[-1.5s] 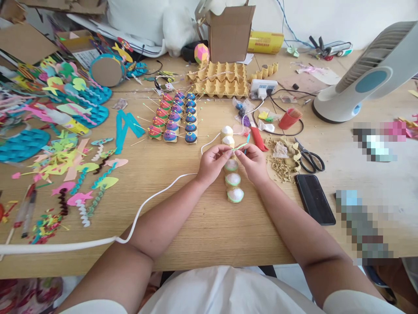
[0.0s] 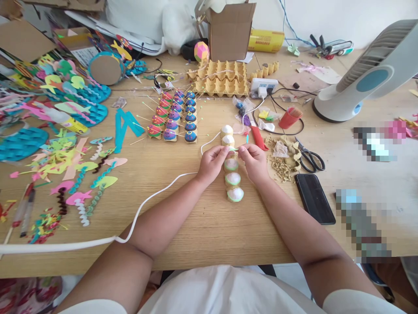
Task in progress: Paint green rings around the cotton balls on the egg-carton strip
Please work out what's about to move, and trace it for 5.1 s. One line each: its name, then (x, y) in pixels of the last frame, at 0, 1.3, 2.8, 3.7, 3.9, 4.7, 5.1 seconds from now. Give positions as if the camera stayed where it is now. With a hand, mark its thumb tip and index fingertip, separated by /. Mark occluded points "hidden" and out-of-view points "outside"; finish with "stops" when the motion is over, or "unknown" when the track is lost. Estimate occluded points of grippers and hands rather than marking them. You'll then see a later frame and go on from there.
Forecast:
left hand: (231, 145)/(232, 154) (227, 144)/(229, 154) (234, 150)/(231, 149) (233, 149)/(232, 147) stops

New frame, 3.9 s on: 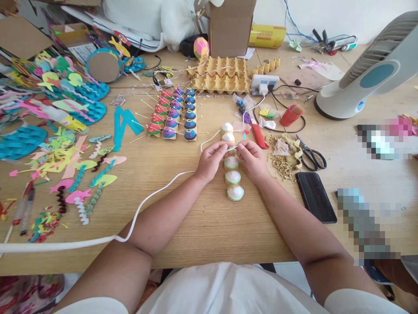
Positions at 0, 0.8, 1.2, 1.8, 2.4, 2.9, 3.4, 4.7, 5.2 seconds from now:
right hand: (238, 143)/(239, 152) (235, 145)/(235, 151) (233, 146)/(233, 151) (235, 145)/(234, 148) (233, 146)/(233, 150) (237, 144)/(233, 154) (227, 152)/(230, 144) (234, 144)/(234, 144) (233, 145)/(231, 150)

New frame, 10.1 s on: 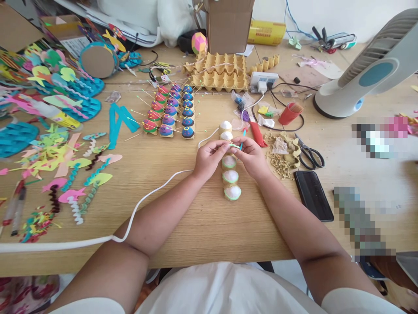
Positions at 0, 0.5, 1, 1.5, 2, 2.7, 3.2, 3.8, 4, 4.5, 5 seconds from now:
left hand: (229, 144)/(231, 144) (230, 144)/(230, 144) (229, 141)/(230, 150) (222, 138)/(231, 146) (223, 139)/(230, 150) (219, 137)/(229, 149) (231, 143)/(229, 143) (227, 141)/(224, 139) (224, 140)/(222, 138) (224, 139)/(221, 138) (225, 140)/(221, 142)
right hand: (229, 150)/(231, 142) (233, 146)/(234, 146) (241, 138)/(233, 148) (234, 142)/(234, 145) (240, 138)/(237, 151) (236, 141)/(237, 149) (240, 139)/(236, 147) (236, 143)/(235, 134) (237, 141)/(238, 136) (234, 142)/(236, 142) (234, 142)/(236, 144)

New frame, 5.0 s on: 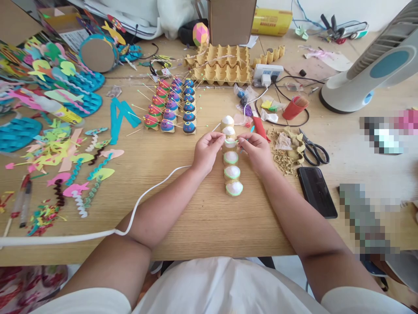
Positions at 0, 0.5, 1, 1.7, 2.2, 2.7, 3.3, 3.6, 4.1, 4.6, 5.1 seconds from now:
left hand: (227, 135)/(223, 137) (227, 140)/(226, 142) (226, 142)/(225, 140) (225, 142)/(225, 140) (223, 142)/(225, 141) (216, 143)/(220, 139) (219, 145)/(220, 137) stops

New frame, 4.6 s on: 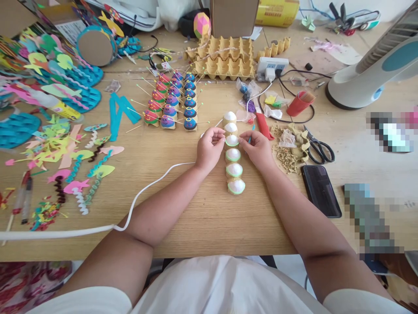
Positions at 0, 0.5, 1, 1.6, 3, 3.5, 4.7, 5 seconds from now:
thin green clay strip: (232, 146) (232, 146) (232, 145) (232, 145) (236, 143) (236, 143) (231, 137) (231, 137)
left hand: (222, 139)/(223, 134) (221, 141)/(224, 134) (222, 137)/(223, 133) (218, 141)/(223, 133) (224, 134)/(221, 130) (229, 128)/(234, 137) (226, 123)/(234, 136) (224, 123)/(234, 134)
right hand: (238, 140)/(240, 139) (238, 140)/(241, 140) (241, 137)/(239, 140) (242, 143)/(240, 141) (241, 130)/(247, 135) (244, 130)/(248, 135) (249, 125)/(248, 132) (242, 131)/(246, 134)

